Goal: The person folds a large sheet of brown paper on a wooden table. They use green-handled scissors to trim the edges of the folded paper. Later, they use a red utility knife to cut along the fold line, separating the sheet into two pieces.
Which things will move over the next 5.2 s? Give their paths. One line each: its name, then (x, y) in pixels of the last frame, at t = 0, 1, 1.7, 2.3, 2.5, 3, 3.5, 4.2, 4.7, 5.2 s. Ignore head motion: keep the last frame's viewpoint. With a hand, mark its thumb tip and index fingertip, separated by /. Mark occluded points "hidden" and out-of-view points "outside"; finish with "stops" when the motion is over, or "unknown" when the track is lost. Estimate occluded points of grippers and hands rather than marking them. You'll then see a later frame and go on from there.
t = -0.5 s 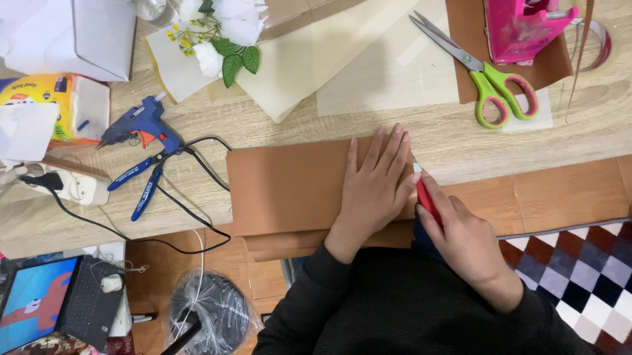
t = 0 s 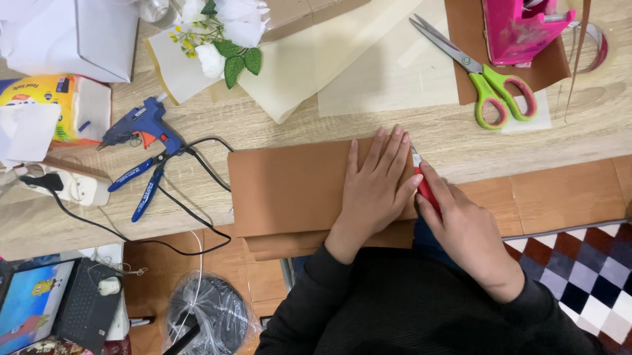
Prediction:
red utility knife: (424, 185) (424, 69) (397, 109) stops
brown paper sheet: (316, 191) (318, 169) (316, 176) (313, 177) (300, 171) (313, 176) (395, 95) (348, 153) (353, 145) (454, 45)
brown paper sheet: hidden hidden hidden hidden hidden outside (57, 325) (140, 174) (167, 169) (167, 169)
left hand: (420, 179)/(409, 136) (416, 152)/(407, 116) (365, 162)/(355, 143) (247, 228)/(220, 221) (242, 227)/(226, 228) (259, 245)/(240, 266) (158, 253)/(142, 239) (266, 176)/(223, 152) (367, 220)/(333, 159) (397, 262)/(352, 177)
right hand: (418, 199)/(422, 162) (451, 77)/(454, 75) (421, 143)/(428, 131) (394, 196)/(398, 182) (386, 187)/(393, 186) (400, 174)/(402, 173) (488, 134)/(503, 107) (435, 159)/(433, 132) (426, 149)/(430, 141) (535, 147)/(543, 192)

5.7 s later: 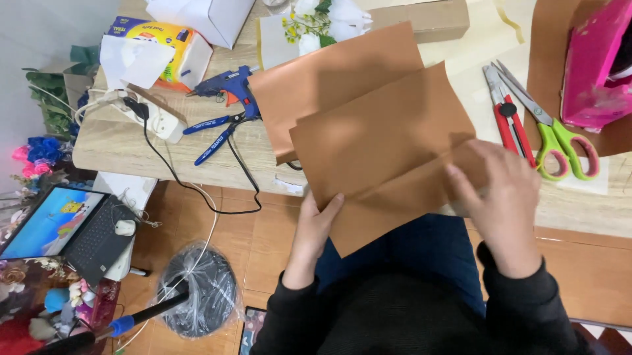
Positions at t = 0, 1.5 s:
left hand: (341, 194)/(333, 173) (360, 185)/(385, 176)
right hand: (449, 169)/(466, 144) (379, 208)/(373, 189)

